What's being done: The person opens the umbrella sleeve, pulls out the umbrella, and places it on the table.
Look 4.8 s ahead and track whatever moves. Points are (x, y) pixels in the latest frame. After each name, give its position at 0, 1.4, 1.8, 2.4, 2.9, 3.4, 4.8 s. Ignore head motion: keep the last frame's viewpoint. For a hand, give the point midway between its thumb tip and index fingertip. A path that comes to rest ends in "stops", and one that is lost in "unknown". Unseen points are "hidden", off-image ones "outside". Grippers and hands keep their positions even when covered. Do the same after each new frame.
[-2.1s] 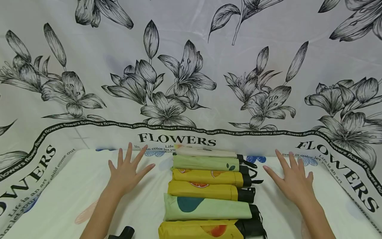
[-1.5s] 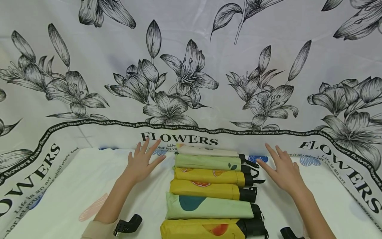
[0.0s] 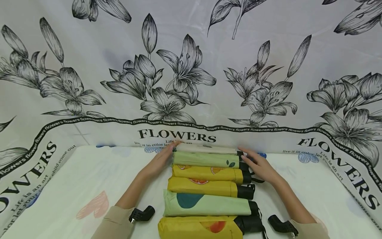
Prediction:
right hand: (237, 153) (238, 154) (237, 154) (237, 155) (238, 155) (240, 155) (247, 155)

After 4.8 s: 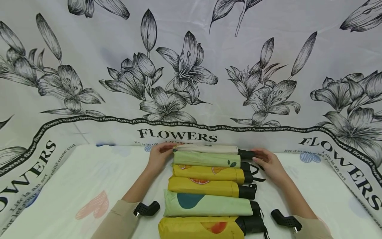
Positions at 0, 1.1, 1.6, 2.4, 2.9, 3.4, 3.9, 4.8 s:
green and black striped folding umbrella: (245, 154) (249, 154) (252, 154) (257, 155) stops
right hand: (248, 154) (262, 155) (266, 156) (276, 158) (277, 160) (272, 152) (252, 153) (250, 157)

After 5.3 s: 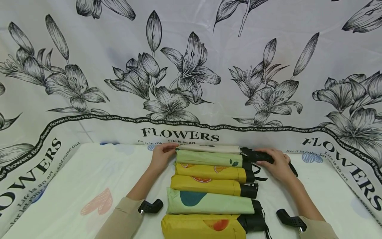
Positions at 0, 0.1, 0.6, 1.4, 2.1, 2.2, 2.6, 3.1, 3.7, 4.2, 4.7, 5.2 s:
green and black striped folding umbrella: (258, 156) (259, 156) (265, 156) (279, 157) (284, 157) stops
left hand: (173, 148) (172, 149) (172, 148) (172, 148) (172, 148) (173, 148) (172, 148) (173, 147) (171, 147) (175, 153) (175, 155) (175, 157)
right hand: (254, 157) (255, 157) (263, 157) (280, 158) (286, 158) (286, 158) (286, 157) (287, 154) (271, 153) (254, 158) (249, 161) (245, 163)

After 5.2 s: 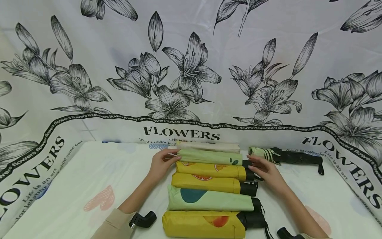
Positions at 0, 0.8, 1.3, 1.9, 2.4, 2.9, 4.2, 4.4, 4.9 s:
green and black striped folding umbrella: (247, 163) (247, 163) (247, 163) (248, 164) (250, 163) (252, 164) (258, 164) stops
right hand: (245, 162) (244, 162) (244, 163) (248, 162) (250, 163) (253, 165) (272, 167) (274, 167) (277, 169)

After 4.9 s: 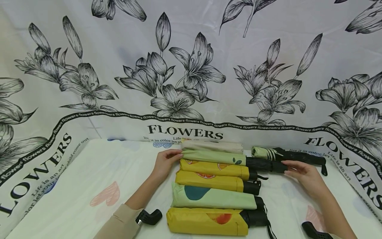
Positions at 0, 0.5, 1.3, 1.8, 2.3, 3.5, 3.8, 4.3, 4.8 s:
green and black striped folding umbrella: (263, 165) (263, 165) (260, 164) (259, 164) (260, 164) (268, 166) (272, 166) (278, 167) (283, 168)
right hand: (280, 168) (279, 164) (256, 163) (253, 164) (256, 164) (272, 166) (276, 166) (284, 168) (290, 169)

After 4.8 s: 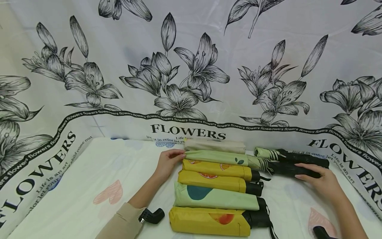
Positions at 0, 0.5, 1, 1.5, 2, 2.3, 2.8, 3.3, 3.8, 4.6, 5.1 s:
green and black striped folding umbrella: (285, 169) (289, 170) (295, 171) (296, 171) stops
left hand: (181, 154) (181, 154) (181, 155) (181, 155) (181, 154) (181, 154) (180, 153) (176, 155) (179, 165) stops
right hand: (293, 171) (299, 172) (304, 173) (306, 172) (306, 170) (308, 168) (307, 161) (290, 161) (263, 166) (251, 174) (250, 175)

